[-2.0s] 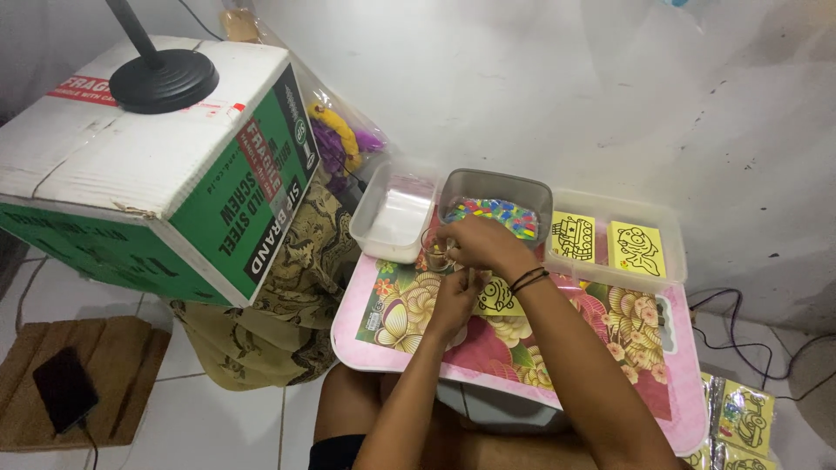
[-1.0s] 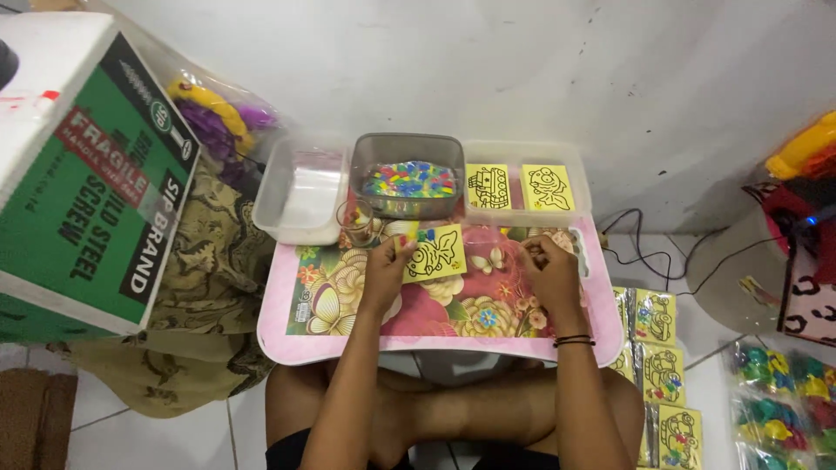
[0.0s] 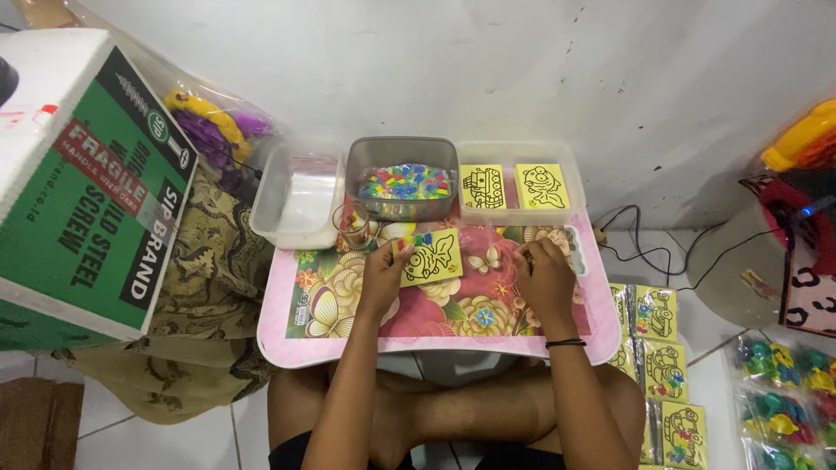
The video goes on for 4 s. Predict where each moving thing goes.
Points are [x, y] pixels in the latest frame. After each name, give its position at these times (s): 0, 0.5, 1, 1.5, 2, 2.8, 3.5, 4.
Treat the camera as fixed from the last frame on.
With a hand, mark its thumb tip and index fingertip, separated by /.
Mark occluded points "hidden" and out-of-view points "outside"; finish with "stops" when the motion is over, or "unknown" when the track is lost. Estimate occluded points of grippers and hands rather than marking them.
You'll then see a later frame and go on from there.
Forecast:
small bundle of colored packets: [414, 240] [414, 240] [408, 239] [407, 241] [407, 242] [424, 255] [419, 253] [417, 254]
clear plastic sleeve: [496, 255] [494, 254] [488, 252] [484, 250] [477, 250] [480, 258] [477, 252] [470, 254]
left hand: [411, 248]/[418, 256] [411, 247]/[418, 255] [407, 246]/[412, 253] [407, 246]/[412, 251] [409, 243]/[412, 255] [433, 266]/[423, 254] stops
right hand: [513, 256]/[522, 258] [513, 259]/[519, 259] [497, 268]/[503, 266] [489, 262]/[494, 258] [463, 260]/[463, 249] [451, 264]/[449, 254] [461, 253]/[464, 242] [457, 257]/[456, 250]

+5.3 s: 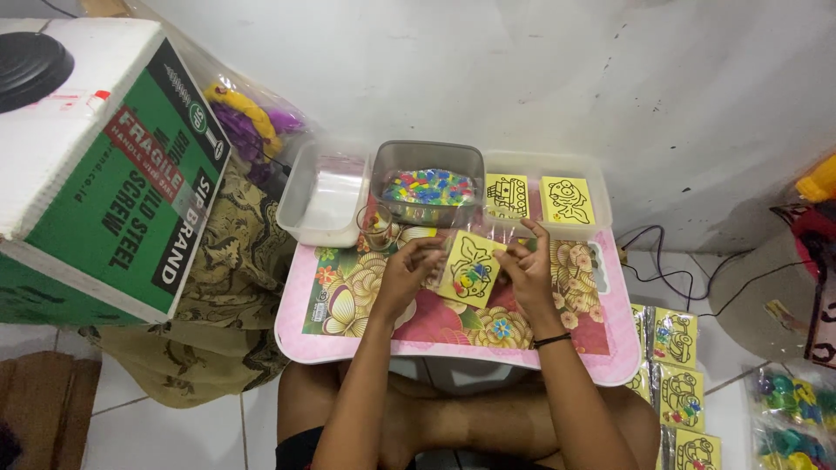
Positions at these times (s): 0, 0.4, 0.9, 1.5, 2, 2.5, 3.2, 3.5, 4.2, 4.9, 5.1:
yellow fish picture card: [472, 269] [462, 283] [457, 281] [458, 282] [459, 285] [463, 288] [464, 281] [465, 282] [661, 361] outside [722, 463]
small bundle of colored packets: [472, 278] [465, 290] [458, 286] [459, 287] [460, 290] [465, 295] [467, 289] [470, 289] [671, 370] outside outside
clear plastic sleeve: [475, 260] [462, 273] [457, 271] [458, 273] [459, 281] [463, 286] [464, 279] [465, 280] [661, 361] outside [722, 463]
left hand: [441, 256]/[440, 239] [443, 268]/[435, 233] [443, 268]/[432, 234] [445, 267]/[431, 231] [448, 271]/[443, 244] [436, 253]/[440, 253] [442, 258]/[440, 258] [435, 255]/[440, 261] [443, 263]/[446, 266] [454, 269]/[451, 277] [452, 270]/[449, 275]
right hand: [497, 251]/[523, 222] [487, 260]/[504, 224] [477, 268]/[491, 228] [482, 261]/[496, 220] [476, 267]/[480, 249] [481, 262]/[483, 254] [474, 270]/[481, 268] [476, 267]/[484, 264] [691, 364]/[703, 361] outside [762, 466]/outside

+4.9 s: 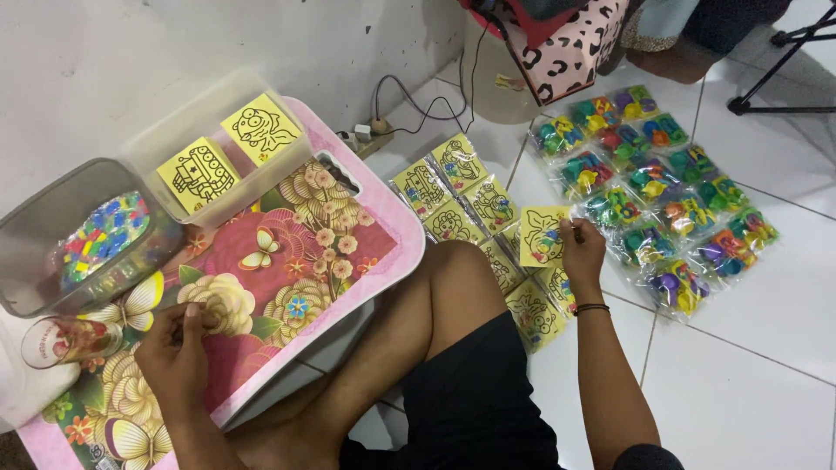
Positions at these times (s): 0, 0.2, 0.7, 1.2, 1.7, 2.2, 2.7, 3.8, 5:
yellow fish picture card: [543, 236] [530, 237] [472, 214] [445, 223] hidden hidden hidden [450, 226] hidden
small bundle of colored packets: [551, 239] [538, 241] [477, 216] hidden hidden hidden hidden hidden hidden
clear plastic sleeve: [543, 236] [530, 237] [472, 214] [445, 223] hidden hidden hidden [450, 226] hidden
left hand: [191, 306]/[201, 312] [192, 307]/[199, 311] [190, 309]/[200, 312] [186, 309]/[197, 313] [187, 309]/[198, 314] [186, 310]/[196, 313] [186, 312]/[197, 316] [181, 312]/[193, 317] [144, 321]/[185, 317]
right hand: [564, 219]/[561, 233] [548, 218]/[547, 232] [477, 194]/[478, 203] [462, 209]/[453, 192] [424, 221]/[426, 209] [423, 224]/[427, 214] [421, 223]/[427, 210] [476, 204]/[490, 185] [182, 294]/[192, 286]

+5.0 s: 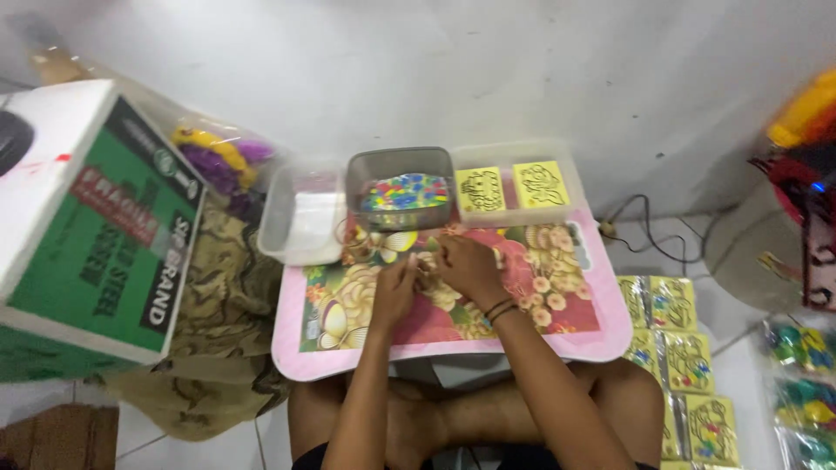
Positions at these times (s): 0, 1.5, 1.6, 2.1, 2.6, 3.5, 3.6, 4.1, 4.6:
left hand: [414, 255]/[429, 270] [412, 249]/[428, 268] [412, 249]/[427, 267] [413, 250]/[427, 268] [411, 250]/[426, 269] [411, 252]/[425, 271] [410, 251]/[426, 270] [411, 255]/[426, 271] [352, 231]/[359, 238]

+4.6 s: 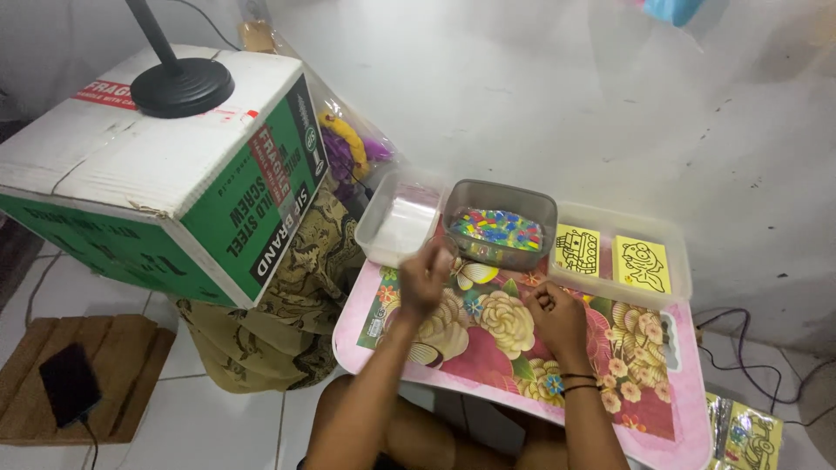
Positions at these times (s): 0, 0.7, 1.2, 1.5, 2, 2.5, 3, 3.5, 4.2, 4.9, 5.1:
clear plastic sleeve: hidden hidden [411, 199] [462, 166] [536, 295] [531, 293] stops
left hand: [450, 254]/[452, 262] [422, 237]/[413, 232] [421, 218]/[408, 208] [448, 196]/[453, 188] [520, 319]/[519, 316] [504, 284]/[503, 281] [498, 292]/[495, 291] [501, 292]/[503, 293] [495, 287]/[489, 305] stops
right hand: [527, 299]/[531, 304] [528, 295]/[529, 300] [526, 296]/[528, 303] [535, 293]/[535, 298] [544, 296]/[538, 305] [565, 294]/[565, 290] [560, 296]/[564, 289] [557, 295]/[559, 291] [558, 288]/[559, 288] [567, 295]/[553, 303] [583, 286]/[562, 280]

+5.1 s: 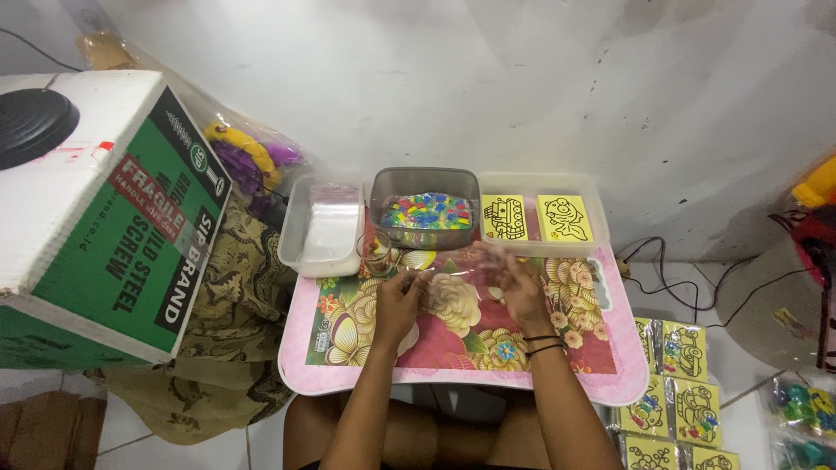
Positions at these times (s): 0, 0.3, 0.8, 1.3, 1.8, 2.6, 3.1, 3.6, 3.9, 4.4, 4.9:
clear plastic sleeve: [458, 268] [456, 271] [447, 264] [438, 272] [441, 272] [433, 264] [459, 267] [459, 267] [457, 265] [459, 269] [455, 282]
yellow fish picture card: [563, 218] [563, 218] [563, 218] [558, 204] [559, 205] [502, 281] [542, 250] [532, 252] [528, 253] [517, 262] [497, 266]
left hand: [426, 273]/[429, 285] [420, 271]/[429, 277] [411, 269]/[425, 274] [402, 264]/[421, 269] [404, 264]/[423, 270] [397, 262]/[418, 267] [419, 268]/[433, 278] [426, 273]/[437, 280] [428, 274]/[435, 276] [430, 274]/[438, 276] [446, 289]/[450, 273]
right hand: [506, 252]/[487, 250] [533, 249]/[504, 250] [557, 220]/[562, 209] [534, 203]/[553, 219] [559, 224]/[561, 220] [533, 292]/[516, 256] [559, 261]/[575, 249] [554, 262]/[567, 254] [551, 264]/[564, 256] [539, 266]/[554, 254] [511, 273]/[530, 256]

